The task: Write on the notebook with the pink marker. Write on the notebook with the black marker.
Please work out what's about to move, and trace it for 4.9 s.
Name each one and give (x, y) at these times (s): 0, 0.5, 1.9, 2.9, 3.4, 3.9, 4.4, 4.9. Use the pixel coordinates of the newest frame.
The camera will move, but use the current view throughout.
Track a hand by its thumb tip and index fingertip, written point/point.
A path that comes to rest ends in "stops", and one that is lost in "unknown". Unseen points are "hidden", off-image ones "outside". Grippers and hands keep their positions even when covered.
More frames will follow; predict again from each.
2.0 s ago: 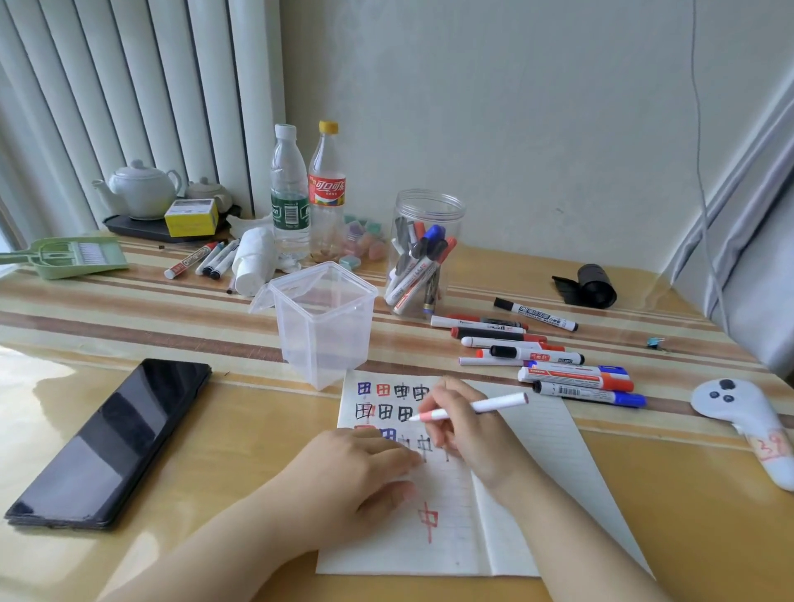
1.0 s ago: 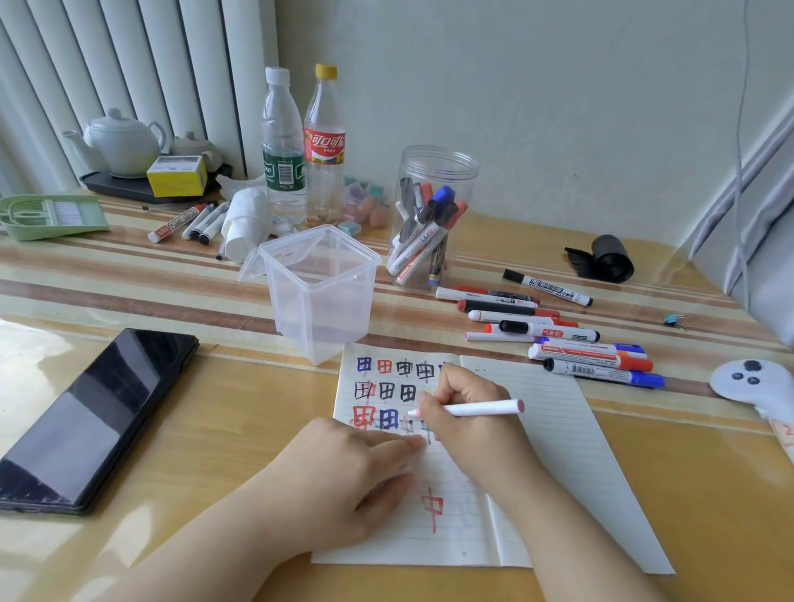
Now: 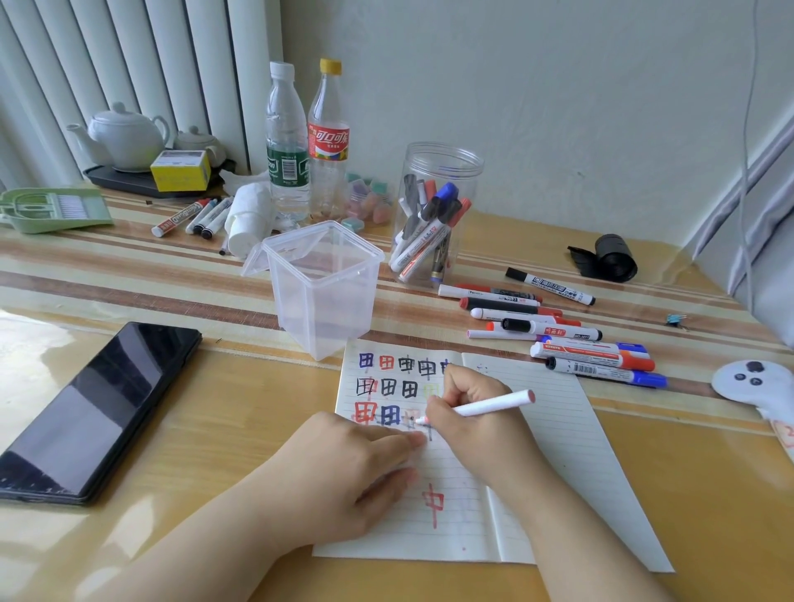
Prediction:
slim white marker with pink tip: (478, 407) (505, 396) (469, 404) (510, 109) (428, 186) (416, 214) stops
black-capped whiteboard marker: (552, 330) (552, 330) (552, 330) (552, 330) (552, 330) (552, 330) (546, 322) (485, 367)
left hand: (403, 477)/(421, 453) (404, 418)/(387, 427) (417, 424)/(409, 430) (455, 229)/(457, 208) (434, 217)/(436, 200) (481, 281)/(484, 264) (477, 344)/(479, 332) (462, 362)/(446, 360)
right hand: (431, 399)/(457, 416) (448, 371)/(480, 401) (406, 400)/(434, 419) (535, 96)/(530, 98) (464, 126)/(452, 142) (520, 222)/(507, 222) (517, 314)/(508, 302) (464, 380)/(459, 384)

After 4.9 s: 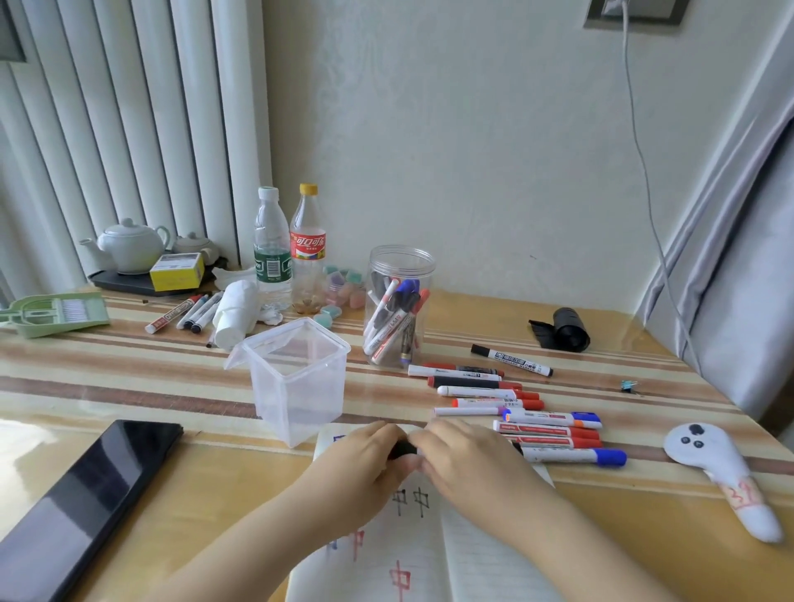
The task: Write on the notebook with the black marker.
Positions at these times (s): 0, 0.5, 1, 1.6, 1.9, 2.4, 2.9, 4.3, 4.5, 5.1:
black-capped whiteboard marker: (434, 448) (423, 476) (429, 477) (441, 455) (436, 465) (453, 473) (443, 484) (432, 474) (433, 472) (411, 477)
left hand: (418, 443)/(407, 442) (411, 464)/(407, 461) (402, 461)/(395, 466) (367, 470)/(375, 462) (358, 468)/(373, 462) (376, 479)/(395, 500) (372, 481)/(395, 477) (393, 495)/(376, 495) (394, 485)/(373, 490) (368, 490)/(342, 500)
right hand: (422, 461)/(420, 465) (406, 479)/(412, 478) (409, 474)/(403, 417) (400, 465)/(400, 465) (397, 446)/(403, 467) (417, 463)/(440, 485) (409, 475)/(437, 496) (397, 468)/(417, 489) (396, 463)/(417, 487) (366, 468)/(400, 490)

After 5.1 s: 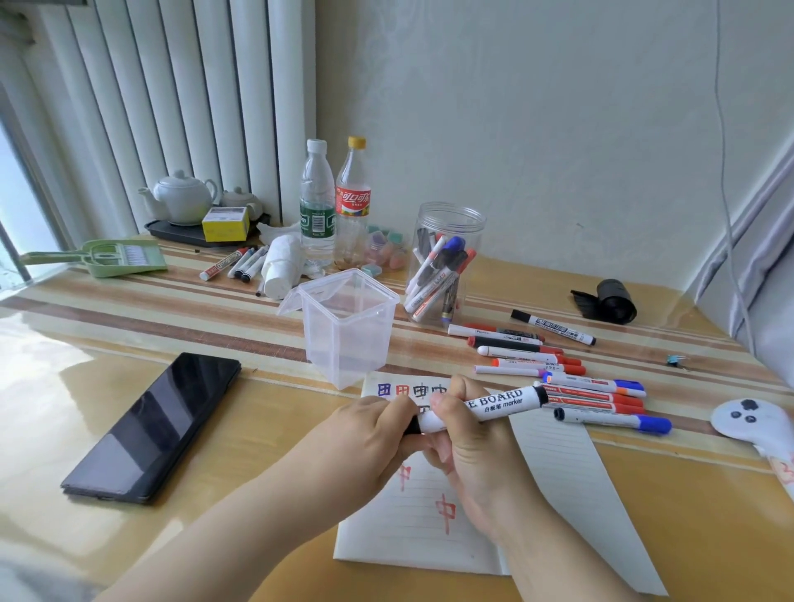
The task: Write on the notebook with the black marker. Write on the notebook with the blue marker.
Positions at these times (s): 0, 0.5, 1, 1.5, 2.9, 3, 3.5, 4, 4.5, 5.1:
black-capped whiteboard marker: (474, 410) (350, 362) outside outside hidden hidden hidden hidden hidden hidden
blue-capped whiteboard marker: (612, 420) (612, 420) hidden hidden (612, 421) (607, 423) (521, 357) (468, 386) (504, 387) (528, 401)
left hand: (428, 421)/(398, 432) (319, 403)/(315, 391) unknown
right hand: (426, 402)/(456, 426) (342, 392)/(328, 378) outside outside (624, 419)/(613, 406) (619, 419)/(611, 408) (507, 361)/(493, 361) (459, 401)/(453, 391) (498, 384)/(490, 337) (481, 384)/(479, 399)

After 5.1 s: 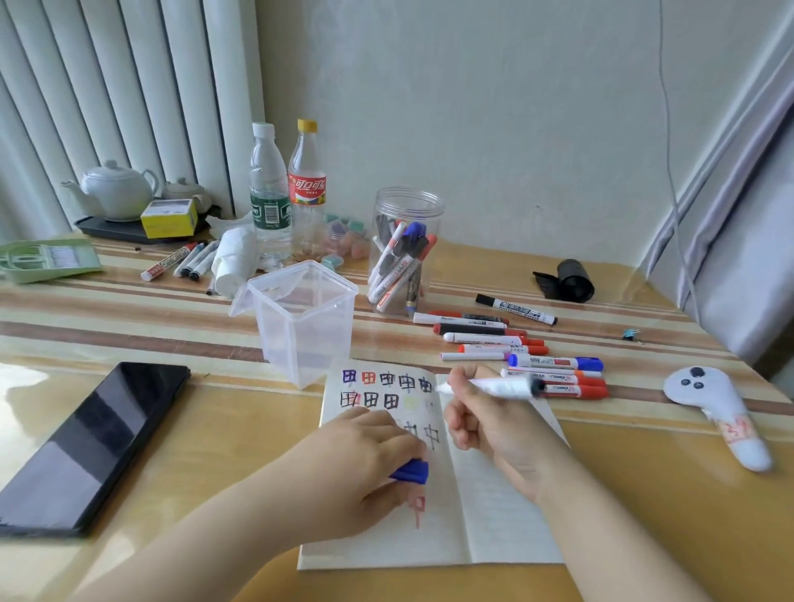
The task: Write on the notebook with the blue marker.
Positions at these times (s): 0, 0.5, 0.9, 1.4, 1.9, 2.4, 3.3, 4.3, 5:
blue-capped whiteboard marker: (491, 387) (475, 411) (465, 419) (475, 416) (476, 419) (489, 397) (388, 390) outside hidden
left hand: (419, 489)/(422, 462) (420, 506)/(421, 471) (422, 501)/(425, 469) (422, 500)/(424, 469) (420, 501)/(425, 472) (392, 432)/(396, 428) (342, 418)/(338, 430) unknown
right hand: (444, 373)/(443, 388) (421, 401)/(439, 419) (420, 414)/(446, 430) (432, 408)/(458, 425) (426, 407)/(453, 429) (438, 386)/(465, 410) (341, 377)/(286, 397) outside outside

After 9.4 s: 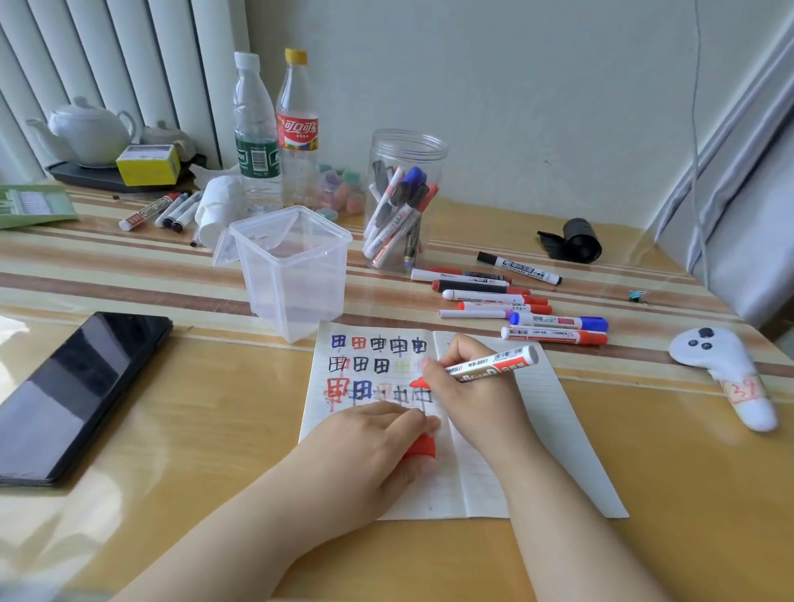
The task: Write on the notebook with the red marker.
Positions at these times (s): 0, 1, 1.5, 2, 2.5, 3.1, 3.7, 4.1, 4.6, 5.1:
red-capped whiteboard marker: (478, 367) (478, 368) (471, 370) (486, 368) (493, 369) (462, 368) (458, 372) (404, 350) (459, 230) (414, 139)
left hand: (436, 455)/(435, 428) (435, 455)/(433, 430) (437, 455)/(433, 430) (418, 426)/(414, 412) (412, 396)/(406, 393) (410, 400)/(397, 403) (415, 399)/(395, 410) (385, 348)/(363, 383) (400, 276)/(394, 268) (412, 216)/(408, 224)
right hand: (424, 359)/(449, 382) (431, 366)/(457, 385) (423, 360)/(448, 381) (436, 363)/(462, 383) (432, 354)/(457, 381) (442, 350)/(449, 392) (424, 365)/(438, 399) (432, 335)/(437, 366) (453, 226)/(461, 195) (430, 119)/(439, 88)

